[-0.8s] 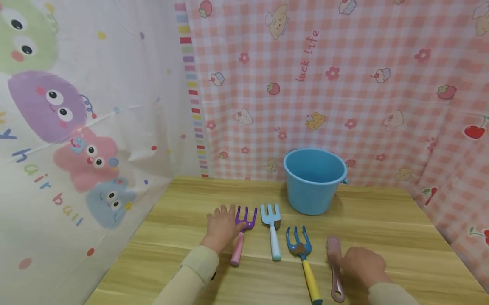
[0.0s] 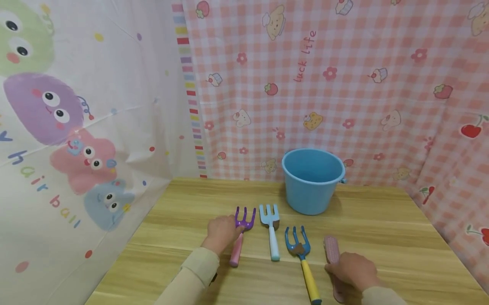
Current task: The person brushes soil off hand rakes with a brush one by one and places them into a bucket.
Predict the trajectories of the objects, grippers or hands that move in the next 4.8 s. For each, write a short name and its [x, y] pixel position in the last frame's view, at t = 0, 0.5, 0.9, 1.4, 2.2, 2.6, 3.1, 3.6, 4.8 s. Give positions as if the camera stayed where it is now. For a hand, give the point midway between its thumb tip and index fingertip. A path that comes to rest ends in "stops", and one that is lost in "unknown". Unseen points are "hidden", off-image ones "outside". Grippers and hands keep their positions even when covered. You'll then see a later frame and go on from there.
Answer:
purple hand rake with pink handle: [241, 236] [241, 236] [240, 235] [241, 236] [235, 233] [233, 228] [225, 227] [226, 231] [237, 240]
dusty pink cleaning brush: [335, 264] [338, 260] [340, 254] [336, 250] [336, 246] [333, 245] [328, 241] [310, 236] [275, 233]
left hand: [237, 224] [237, 233] [239, 240] [240, 242] [234, 239] [231, 229] [225, 229] [225, 232] [234, 242]
right hand: [328, 264] [335, 261] [335, 255] [330, 250] [330, 246] [325, 241] [320, 238] [304, 236] [273, 233]

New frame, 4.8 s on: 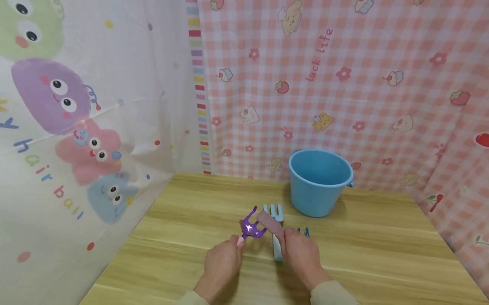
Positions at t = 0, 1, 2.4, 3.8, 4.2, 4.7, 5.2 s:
dusty pink cleaning brush: [280, 235] [273, 242] [278, 240] [269, 243] [267, 241] [271, 234] [271, 235]
right hand: [279, 234] [272, 241] [275, 240] [266, 243] [267, 240] [269, 236] [268, 236]

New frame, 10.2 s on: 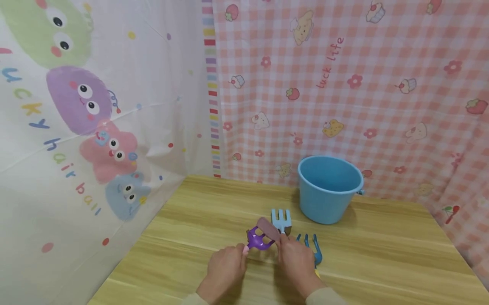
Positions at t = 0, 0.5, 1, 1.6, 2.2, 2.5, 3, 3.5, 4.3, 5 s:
right hand: [276, 239] [269, 243] [276, 238] [275, 242] [270, 246] [271, 244] [271, 243] [273, 244] [270, 245] [269, 246]

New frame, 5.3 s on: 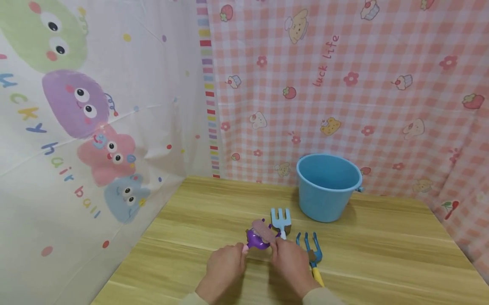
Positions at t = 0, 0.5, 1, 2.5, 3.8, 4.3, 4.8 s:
purple hand rake with pink handle: [247, 247] [246, 244] [247, 247] [234, 240] [233, 237] stops
dusty pink cleaning brush: [274, 241] [270, 242] [276, 239] [281, 239] [284, 231] stops
left hand: [243, 249] [242, 247] [243, 248] [233, 241] [231, 239] stops
right hand: [270, 242] [268, 240] [274, 239] [278, 239] [281, 230] stops

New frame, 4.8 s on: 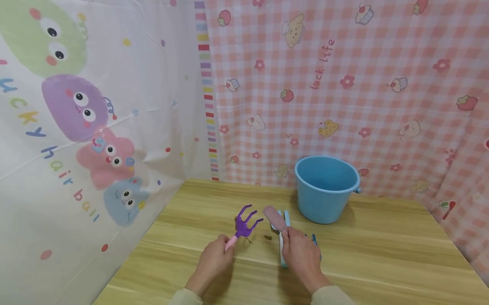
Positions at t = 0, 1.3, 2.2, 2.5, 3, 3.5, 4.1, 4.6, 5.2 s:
dusty pink cleaning brush: [285, 231] [281, 232] [276, 237] [276, 238] [274, 244] [276, 242] [273, 243] [274, 242] [283, 237]
right hand: [281, 230] [277, 232] [273, 237] [274, 237] [271, 241] [272, 239] [270, 239] [269, 239] [277, 236]

